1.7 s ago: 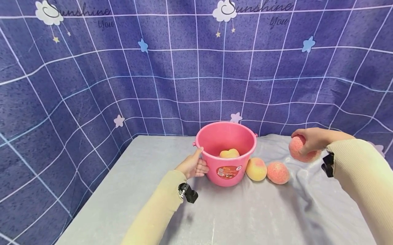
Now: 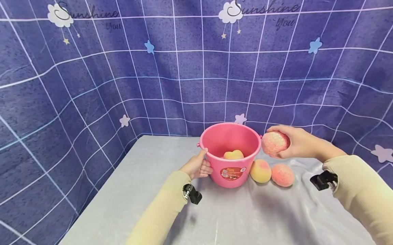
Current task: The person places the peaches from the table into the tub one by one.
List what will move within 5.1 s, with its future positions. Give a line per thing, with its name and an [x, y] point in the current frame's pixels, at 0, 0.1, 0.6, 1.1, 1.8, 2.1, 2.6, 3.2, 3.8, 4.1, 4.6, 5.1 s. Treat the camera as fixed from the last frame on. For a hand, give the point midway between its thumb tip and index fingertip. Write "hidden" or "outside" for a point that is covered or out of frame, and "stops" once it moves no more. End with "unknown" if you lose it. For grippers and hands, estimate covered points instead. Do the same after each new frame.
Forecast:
pink peach: [274, 144] [272, 142] [263, 139] [256, 138] [247, 138] [244, 138] [238, 138] [234, 138] [232, 140] [230, 141] stops
right hand: [268, 144] [266, 143] [257, 139] [250, 138] [241, 137] [237, 137] [233, 138] [228, 138] [226, 140] [225, 142] stops

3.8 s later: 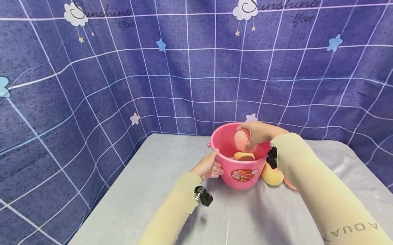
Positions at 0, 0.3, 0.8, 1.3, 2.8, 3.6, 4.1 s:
pink peach: [244, 140] [242, 141] [241, 142] [241, 143] [228, 151] stops
right hand: [239, 141] [237, 142] [236, 143] [236, 144] [237, 139] [269, 137] [277, 142]

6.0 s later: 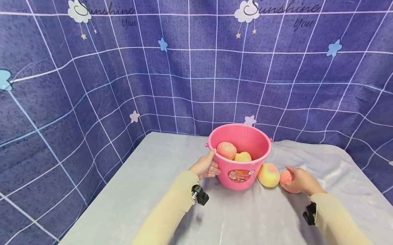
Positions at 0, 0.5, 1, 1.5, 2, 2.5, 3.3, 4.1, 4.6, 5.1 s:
pink peach: [289, 180] [289, 179] [288, 180] [288, 180] [290, 180] [291, 178] [291, 170] [293, 163] [295, 159] [297, 156]
right hand: [280, 177] [282, 177] [281, 178] [281, 178] [282, 177] [283, 176] [284, 169] unknown

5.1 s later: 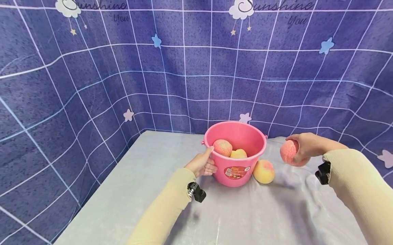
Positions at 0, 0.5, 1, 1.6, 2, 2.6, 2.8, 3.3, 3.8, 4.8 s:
pink peach: [291, 152] [293, 149] [290, 146] [283, 142] [280, 139] [269, 135] [266, 134] [259, 136] [256, 137] [247, 141]

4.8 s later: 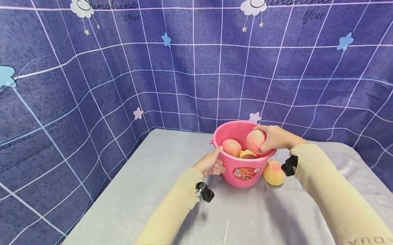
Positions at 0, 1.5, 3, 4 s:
pink peach: [257, 142] [253, 135] [251, 143] [251, 143]
right hand: [252, 141] [248, 134] [275, 166] [265, 172]

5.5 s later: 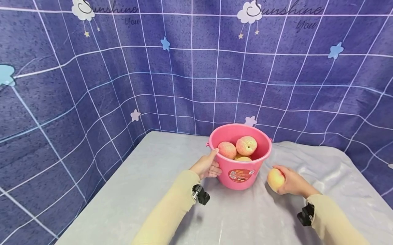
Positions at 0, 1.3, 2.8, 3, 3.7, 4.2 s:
yellow peach with pink blush: [277, 179] [283, 178] [284, 166] [285, 164] [288, 155] [287, 153]
right hand: [272, 180] [277, 178] [280, 166] [281, 163] [282, 156] [282, 154]

